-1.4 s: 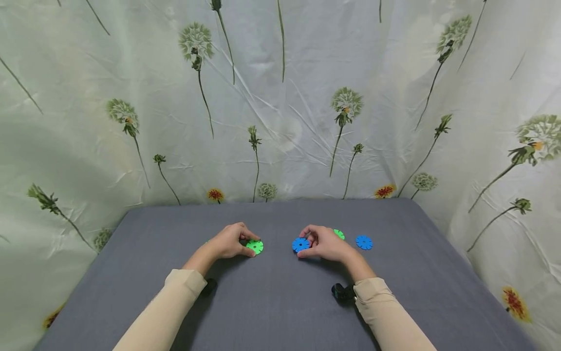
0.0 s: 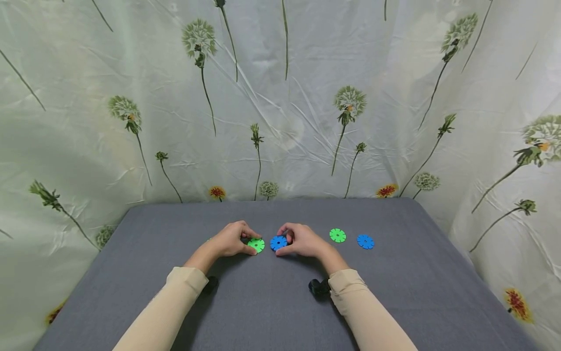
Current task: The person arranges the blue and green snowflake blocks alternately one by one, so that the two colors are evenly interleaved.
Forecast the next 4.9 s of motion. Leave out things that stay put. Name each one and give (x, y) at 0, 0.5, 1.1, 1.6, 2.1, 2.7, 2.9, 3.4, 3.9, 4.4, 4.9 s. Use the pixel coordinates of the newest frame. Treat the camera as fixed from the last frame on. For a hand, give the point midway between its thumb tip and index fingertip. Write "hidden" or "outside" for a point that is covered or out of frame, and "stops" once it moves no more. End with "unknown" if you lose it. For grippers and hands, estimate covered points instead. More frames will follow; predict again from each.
right hand: (274, 247) (272, 247) (272, 248) (272, 248) (273, 248) (273, 248) (274, 248) (274, 248) (274, 248) (274, 247) (291, 238)

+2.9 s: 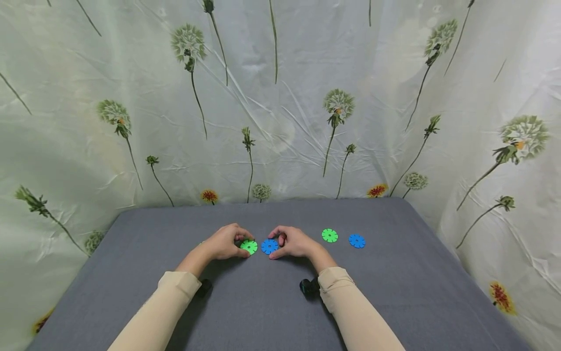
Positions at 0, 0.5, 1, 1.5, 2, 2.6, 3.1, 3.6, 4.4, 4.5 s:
left hand: (249, 250) (249, 250) (250, 250) (249, 249) (251, 248) (263, 247) (267, 248) stops
right hand: (266, 250) (266, 249) (266, 249) (267, 248) (283, 239) (324, 228) (330, 235) stops

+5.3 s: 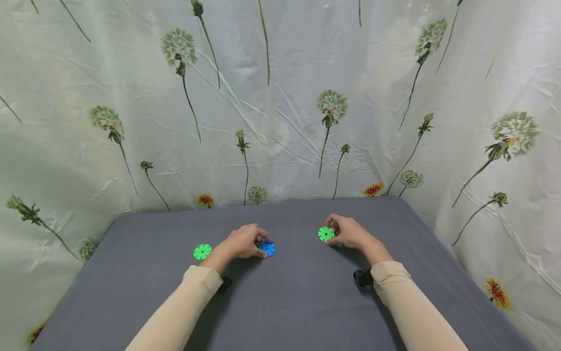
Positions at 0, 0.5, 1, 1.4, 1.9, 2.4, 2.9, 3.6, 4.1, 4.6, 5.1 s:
green snowflake block: (326, 234) (326, 234) (324, 236) (324, 237) (322, 238) (320, 239) (318, 240) (311, 242) (302, 245) (293, 248) (288, 250)
right hand: (324, 237) (323, 237) (321, 240) (321, 240) (320, 243) (317, 243) (315, 244) (308, 245) (300, 249) (290, 252) (285, 253)

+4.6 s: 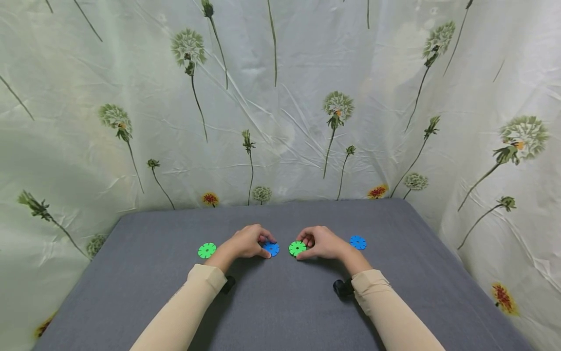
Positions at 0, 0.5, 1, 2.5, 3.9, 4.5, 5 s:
left hand: (271, 252) (271, 251) (271, 251) (274, 251) (289, 251) stops
right hand: (294, 252) (289, 254) (288, 252) (301, 248) (352, 232) (357, 238) (356, 242)

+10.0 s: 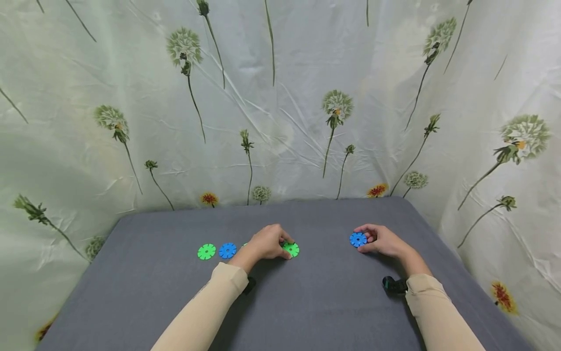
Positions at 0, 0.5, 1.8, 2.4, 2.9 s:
blue snowflake block: (358, 240) (352, 239) (315, 248) stops
right hand: (355, 242) (348, 242) (309, 251) stops

